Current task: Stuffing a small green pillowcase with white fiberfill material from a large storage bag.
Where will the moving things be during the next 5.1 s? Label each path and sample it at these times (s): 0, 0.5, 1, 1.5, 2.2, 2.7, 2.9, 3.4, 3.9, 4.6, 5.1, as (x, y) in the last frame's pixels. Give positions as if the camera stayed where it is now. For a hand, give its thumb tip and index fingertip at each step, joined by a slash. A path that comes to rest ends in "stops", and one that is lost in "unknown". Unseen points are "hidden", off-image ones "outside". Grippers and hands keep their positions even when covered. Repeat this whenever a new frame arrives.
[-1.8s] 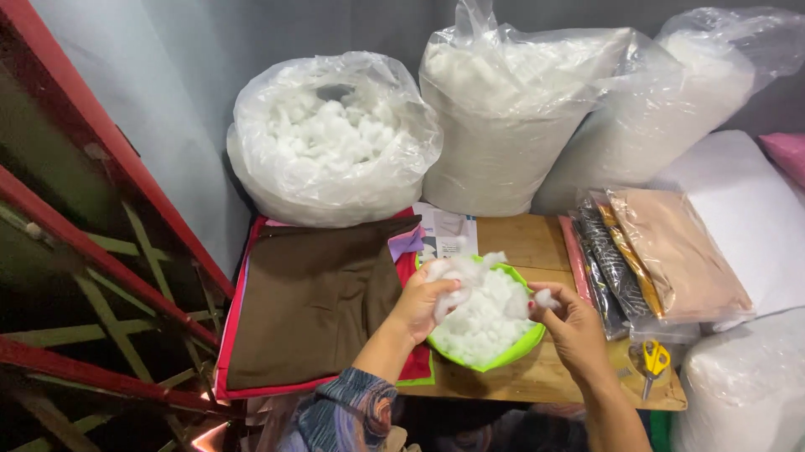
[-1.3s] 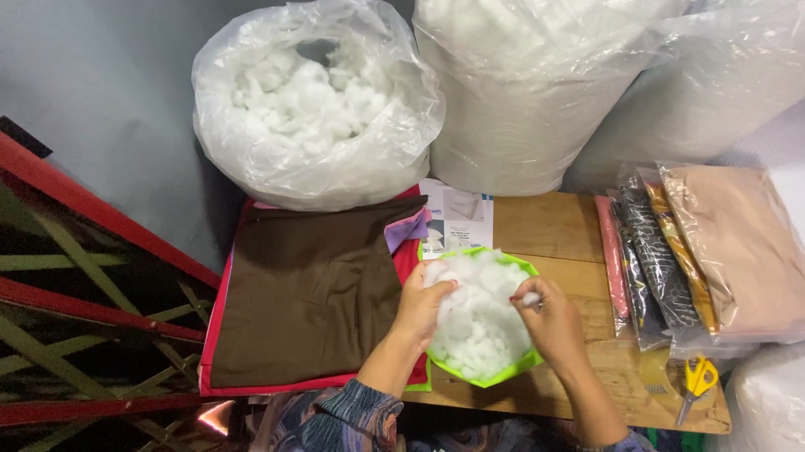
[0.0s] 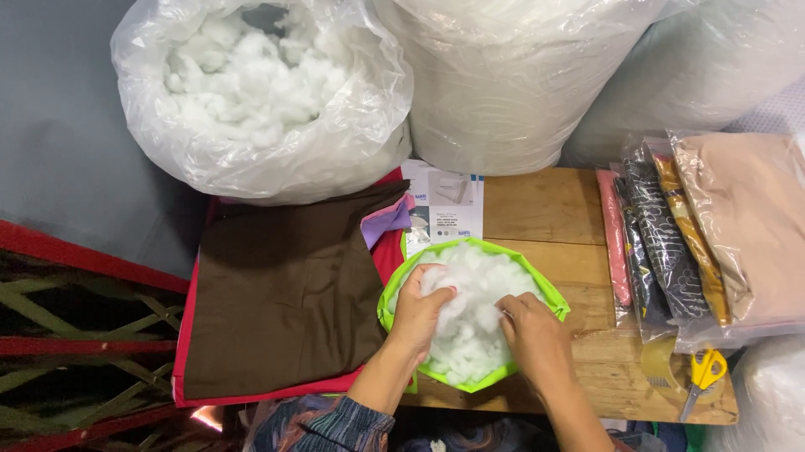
clump of white fiberfill: (436, 285) (448, 300) (446, 296) (476, 304) (484, 298) (445, 284) (422, 272) (419, 276) (429, 287) (473, 307) (478, 304)
left hand: (454, 291)/(447, 272) (461, 299)/(453, 279) (459, 298)/(453, 279) (476, 318)/(480, 276) (468, 309)/(467, 282) (463, 287)/(453, 278) (436, 271)/(427, 264) (435, 276)/(425, 268) (441, 281)/(433, 270) (465, 326)/(479, 280) (486, 308)/(483, 289)
right hand: (505, 321)/(501, 309) (473, 340)/(469, 321) (464, 336)/(476, 302) (502, 317)/(512, 284) (562, 291)/(567, 291) (536, 292)/(542, 280) (534, 288)/(519, 279) (465, 319)/(470, 298) (439, 347)/(450, 318) (499, 310)/(505, 280) (494, 318)/(500, 278)

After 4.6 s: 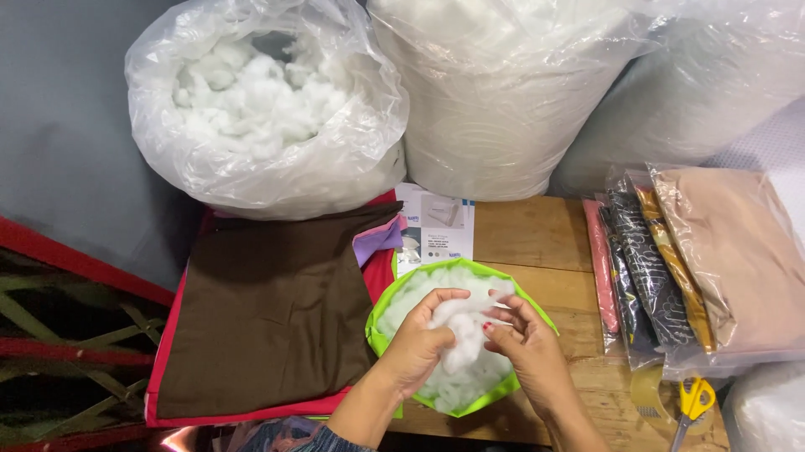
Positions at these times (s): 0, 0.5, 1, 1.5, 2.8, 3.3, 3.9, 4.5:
clump of white fiberfill: (462, 324) (466, 321) (458, 315) (440, 303) (462, 309) (443, 314) (419, 298) (444, 320)
left hand: (452, 343)/(468, 297) (474, 324)/(472, 306) (461, 323)/(454, 296) (446, 303)/(446, 298) (452, 315)/(444, 308) (463, 325)/(459, 316) (437, 299)/(435, 296) (437, 318)/(467, 304)
right hand: (487, 328)/(493, 299) (482, 336)/(488, 297) (509, 311)/(505, 293) (511, 318)/(514, 290) (548, 305)/(555, 281) (527, 319)/(501, 305) (502, 335)/(503, 332) (503, 333)/(504, 310)

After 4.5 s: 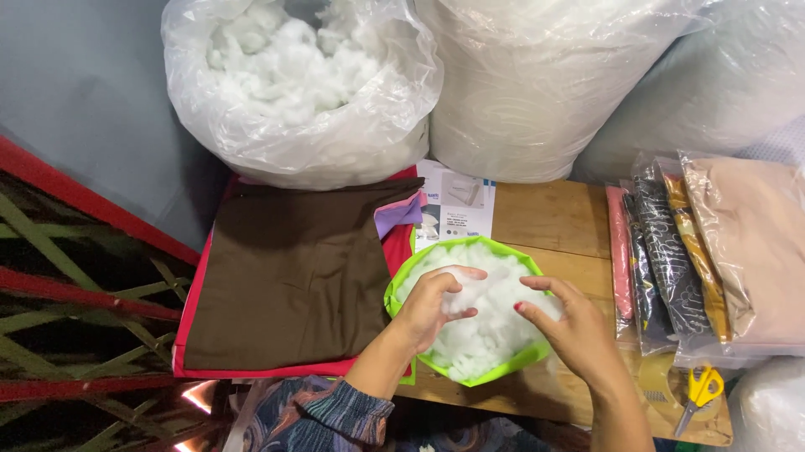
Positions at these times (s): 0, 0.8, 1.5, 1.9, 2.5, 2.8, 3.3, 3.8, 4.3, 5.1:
clump of white fiberfill: (463, 291) (483, 291) (476, 280) (421, 246) (453, 275) (442, 266) (455, 305) hidden hidden hidden
left hand: (457, 288)/(486, 278) (476, 296)/(476, 278) (466, 280)/(465, 268) (428, 252)/(419, 237) (458, 281)/(457, 274) (448, 272)/(446, 265) (441, 306)/(457, 313) (452, 314)/(452, 308) (473, 359)/(463, 299) (480, 303)/(477, 286)
right hand: (520, 307)/(522, 286) (500, 297)/(497, 289) (519, 296)/(517, 297) (573, 283)/(580, 273) (502, 263)/(504, 258) (510, 271)/(498, 258) (503, 328)/(503, 323) (528, 268)/(523, 257) (473, 299)/(473, 267) (507, 315)/(508, 274)

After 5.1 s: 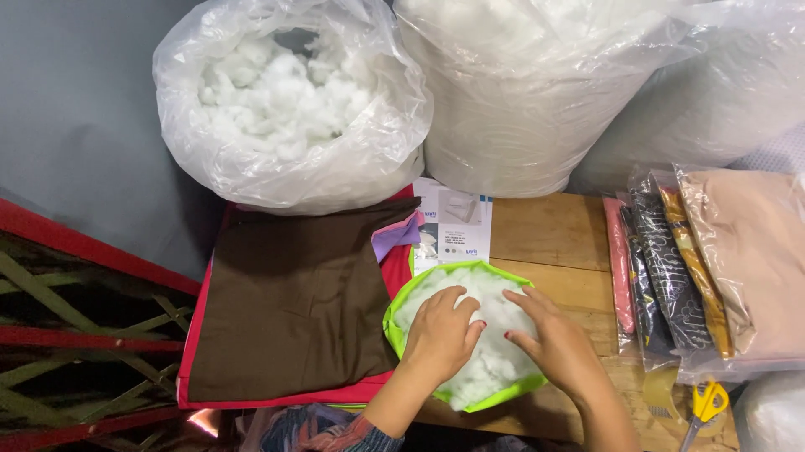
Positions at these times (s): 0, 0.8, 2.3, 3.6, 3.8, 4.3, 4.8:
small tuft of white fiberfill: hidden hidden (509, 313) (487, 312) (484, 313) (490, 338) hidden
small green pillowcase: (474, 336) (474, 336) (474, 336) (474, 336) (474, 336) (482, 332) (488, 327)
left hand: (480, 326)/(476, 308) (481, 351)/(473, 312) (489, 328)/(480, 293) (486, 320)/(481, 302) (483, 324)/(482, 313) (412, 322)/(411, 298) (408, 314)/(405, 305)
right hand: (507, 337)/(506, 295) (511, 348)/(515, 304) (520, 291)/(496, 267) (508, 313)/(504, 283) (492, 322)/(487, 305) (483, 332)/(476, 328) (449, 349)/(439, 328)

